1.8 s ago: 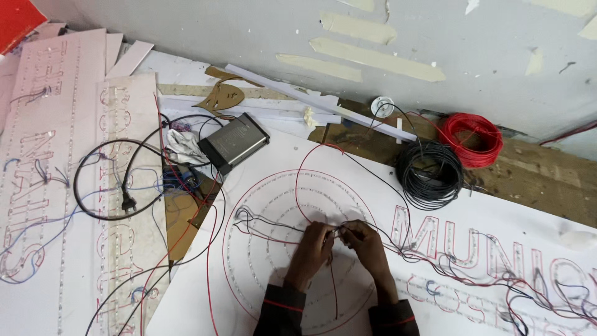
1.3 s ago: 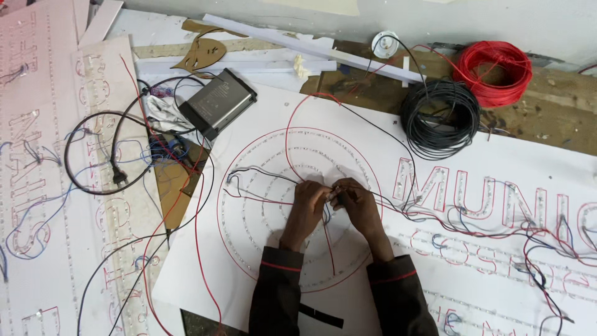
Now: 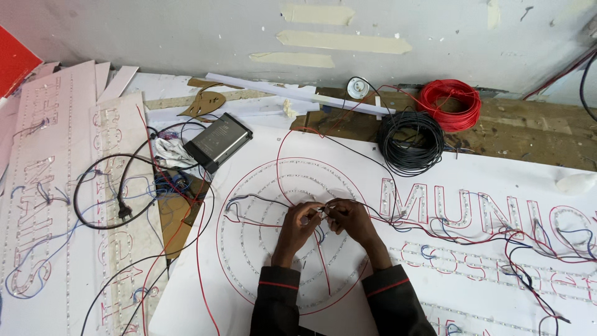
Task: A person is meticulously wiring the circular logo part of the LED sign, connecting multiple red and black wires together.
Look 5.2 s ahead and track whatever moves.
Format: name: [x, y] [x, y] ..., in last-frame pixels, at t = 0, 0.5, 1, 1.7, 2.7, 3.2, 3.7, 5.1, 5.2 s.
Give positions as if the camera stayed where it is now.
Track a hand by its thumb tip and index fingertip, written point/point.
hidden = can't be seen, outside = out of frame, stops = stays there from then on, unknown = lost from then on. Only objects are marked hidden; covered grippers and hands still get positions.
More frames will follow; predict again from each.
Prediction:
right hand: [326, 212]/[325, 211] [324, 215]/[323, 219] [339, 204]/[321, 203] [323, 200]/[321, 199] [323, 194]/[327, 185] [324, 211]/[318, 207] [325, 197]/[322, 195] [328, 209]/[319, 206] [322, 214]/[319, 211]

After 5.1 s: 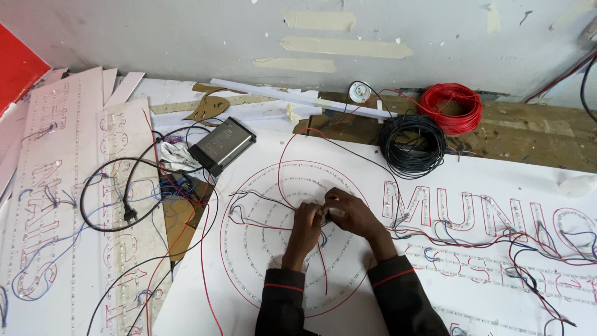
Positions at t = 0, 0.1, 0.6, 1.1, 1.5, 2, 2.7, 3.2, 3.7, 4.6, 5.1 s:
right hand: [330, 212]/[321, 210] [324, 218]/[321, 215] [325, 202]/[318, 197] [330, 201]/[328, 192] [333, 210]/[324, 201] [322, 211]/[319, 209] [330, 205]/[326, 205] [335, 217]/[325, 201] [329, 213]/[327, 212] [331, 204]/[330, 202] [336, 211]/[332, 208]

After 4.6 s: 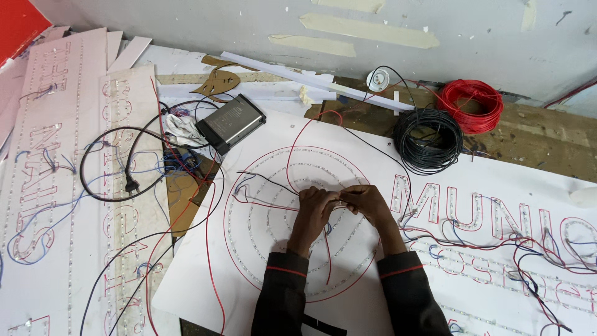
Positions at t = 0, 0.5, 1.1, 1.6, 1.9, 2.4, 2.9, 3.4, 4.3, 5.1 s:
bunch of red and black wires: [339, 200] [335, 202] [334, 206] [330, 202] [332, 200] [331, 201] [335, 202] [325, 207] stops
left hand: [338, 203]/[339, 198] [331, 202]/[335, 204] [331, 203]/[334, 208] [328, 201]/[330, 205] [331, 203]/[332, 202] [331, 204]/[332, 206] [336, 202]/[335, 202] [296, 313]/[297, 305] [294, 320]/[294, 316] [296, 321]/[296, 317]
right hand: [340, 194]/[339, 192] [345, 201]/[341, 198] [346, 201]/[341, 205] [337, 203]/[330, 197] [335, 198]/[334, 200] [338, 188]/[334, 188] [337, 198]/[348, 208] [385, 316]/[382, 316] [380, 313]/[379, 314] [380, 314]/[378, 314]

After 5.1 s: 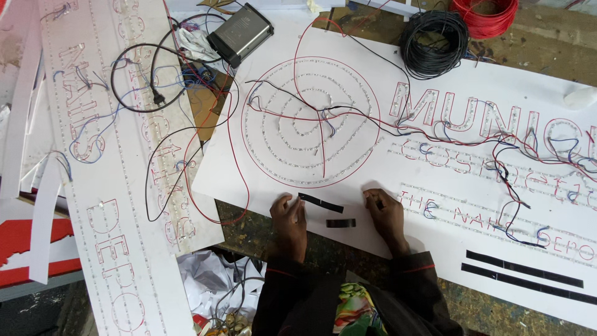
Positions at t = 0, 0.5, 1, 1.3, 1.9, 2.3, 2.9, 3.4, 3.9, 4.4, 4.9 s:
bunch of red and black wires: [325, 113] [325, 113] [325, 113] [325, 113] [325, 113] [333, 110] [339, 110] [333, 112] [332, 115] [330, 113] [325, 115]
piece of black electrical tape: [309, 198] [311, 199] [330, 199] [353, 192] [351, 151] [353, 125] [353, 109] [336, 111] [335, 118] [336, 122] [327, 115]
left hand: [300, 201]/[300, 197] [299, 195]/[299, 196] [337, 201]/[336, 208] [347, 181]/[349, 186] [337, 133]/[340, 128] [336, 118]/[336, 118] [335, 115]/[339, 115] [330, 115]/[330, 108] [331, 117]/[335, 112] [329, 116]/[333, 113] [328, 120]/[331, 118]
right hand: [367, 194]/[366, 195] [367, 193]/[366, 195] [369, 180]/[357, 181] [356, 185]/[336, 197] [352, 154]/[351, 160] [348, 127]/[349, 130] [355, 112]/[352, 109] [334, 116]/[335, 115] [332, 119]/[335, 117] [334, 134]/[337, 135] [332, 124]/[327, 122]

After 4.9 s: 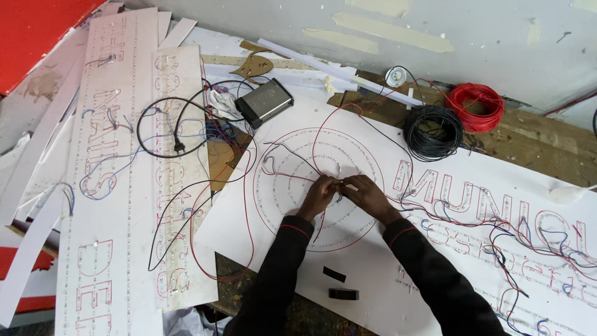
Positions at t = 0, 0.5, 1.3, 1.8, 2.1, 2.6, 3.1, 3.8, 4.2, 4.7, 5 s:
right hand: [342, 191]/[338, 189] [341, 174]/[346, 172] [347, 184]/[343, 184] [346, 181]/[345, 181] [344, 176]/[344, 177] [353, 187]/[346, 177] [345, 187]/[345, 186] [346, 182]/[346, 182] [341, 178]/[345, 178] [353, 189]/[349, 183] [347, 188]/[343, 188]

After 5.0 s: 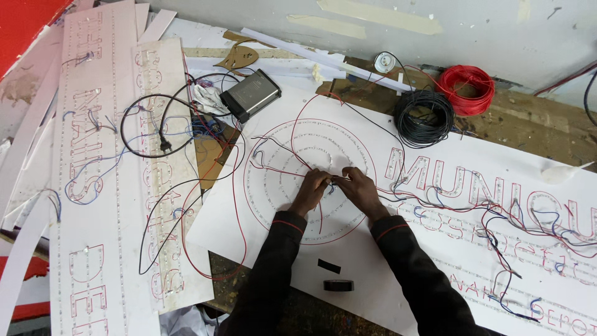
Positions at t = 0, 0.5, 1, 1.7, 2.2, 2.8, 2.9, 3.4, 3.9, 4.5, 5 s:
piece of black electrical tape: [329, 266] [329, 266] [329, 266] [329, 266] [329, 266] [329, 266] [329, 266] [339, 267] stops
left hand: [331, 175]/[335, 180] [330, 180]/[333, 181] [333, 183]/[333, 178] [333, 180]/[336, 179] [333, 184]/[333, 183] [318, 265]/[320, 254] [321, 271]/[324, 259] [335, 265]/[337, 264] [350, 277]/[345, 264] [335, 261]/[344, 268] [348, 266]/[342, 266]
right hand: [339, 179]/[335, 179] [335, 174]/[335, 179] [347, 172]/[344, 174] [341, 183]/[340, 180] [340, 185]/[338, 188] [373, 250]/[367, 247] [371, 248]/[365, 245] [360, 250]/[360, 247] stops

